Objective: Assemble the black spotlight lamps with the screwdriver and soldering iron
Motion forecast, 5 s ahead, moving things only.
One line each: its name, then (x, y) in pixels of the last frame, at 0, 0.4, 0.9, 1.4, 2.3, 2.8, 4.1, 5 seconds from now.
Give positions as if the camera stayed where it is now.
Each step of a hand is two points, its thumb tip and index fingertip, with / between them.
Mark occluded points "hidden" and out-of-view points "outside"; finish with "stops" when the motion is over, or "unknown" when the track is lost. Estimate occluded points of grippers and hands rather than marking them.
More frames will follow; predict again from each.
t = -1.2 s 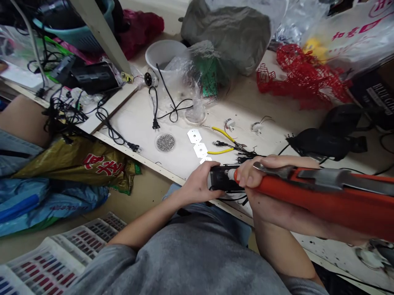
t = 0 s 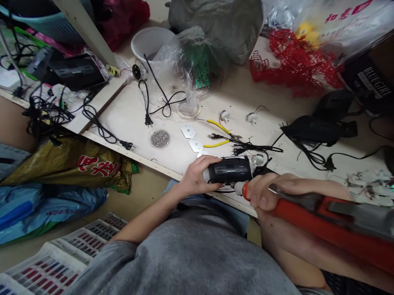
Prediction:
orange electric screwdriver: (329, 223) (316, 214) (356, 191) (382, 176) stops
black lamp housing cover: (229, 169) (228, 167) (231, 164) (231, 165) (230, 163) (231, 162) (269, 129) (269, 129)
left hand: (223, 184)/(222, 161) (221, 182)/(221, 162) (231, 181)/(221, 161) (224, 181)/(222, 160) (215, 177)/(218, 154) (221, 176)/(216, 151) (232, 178)/(225, 150) (237, 175)/(225, 154)
right hand: (281, 194)/(282, 183) (260, 189)/(246, 180) unknown

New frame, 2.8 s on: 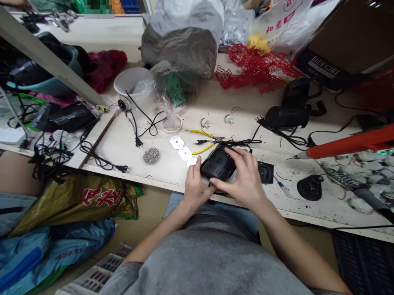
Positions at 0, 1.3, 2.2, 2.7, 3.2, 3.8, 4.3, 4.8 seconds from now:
black lamp housing cover: (219, 163) (245, 126) stops
left hand: (212, 178)/(200, 156) (223, 177)/(208, 154) (222, 173)/(210, 157) (223, 174)/(213, 157) (222, 173)/(212, 157) (224, 173)/(214, 156) (222, 181)/(214, 161) (208, 182)/(216, 171)
right hand: (213, 174)/(226, 148) (225, 167)/(226, 167) (226, 164)/(226, 164) (226, 165)/(223, 161) (226, 164)/(223, 166) (232, 163)/(222, 164) (233, 167)/(222, 168) (226, 195)/(224, 190)

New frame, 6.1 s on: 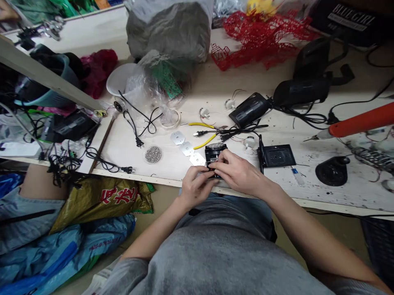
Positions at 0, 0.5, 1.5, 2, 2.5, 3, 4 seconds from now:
black lamp housing cover: (249, 111) (249, 111) (246, 110) (247, 105) (218, 162) (221, 158) (221, 158)
left hand: (215, 177)/(215, 173) (210, 169)/(210, 170) (217, 176)/(215, 164) (214, 183)/(205, 136) (207, 182)/(199, 133) (213, 177)/(216, 136) (216, 180)/(217, 135)
right hand: (217, 169)/(211, 169) (217, 168)/(216, 173) (229, 121)/(251, 100) (235, 119)/(255, 89) (226, 179)/(211, 154) (225, 174)/(216, 147) (228, 173)/(216, 148)

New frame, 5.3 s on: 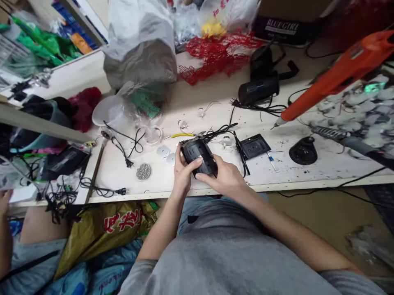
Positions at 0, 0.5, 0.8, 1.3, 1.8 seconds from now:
black spotlight lamp body with cord: (199, 159) (204, 151) (200, 155) (216, 157) (205, 160)
black lamp housing cover: (198, 154) (202, 146) (199, 149) (216, 156) (204, 158)
left hand: (201, 159)/(184, 143) (205, 152)/(187, 136) (199, 156)/(197, 148) (205, 151)/(221, 157) (209, 167)/(204, 151)
right hand: (197, 175)/(207, 157) (200, 166)/(210, 153) (199, 169)/(208, 153) (217, 120)/(206, 142) (208, 148)/(205, 137)

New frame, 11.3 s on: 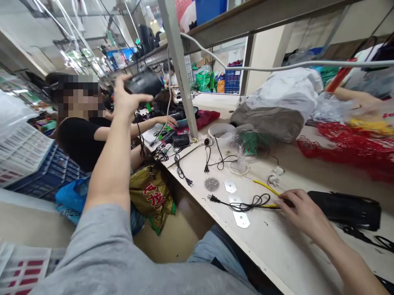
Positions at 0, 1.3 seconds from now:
black spotlight lamp with cord: (345, 210) (322, 194)
right hand: (277, 199)/(278, 200) (299, 199)/(348, 178)

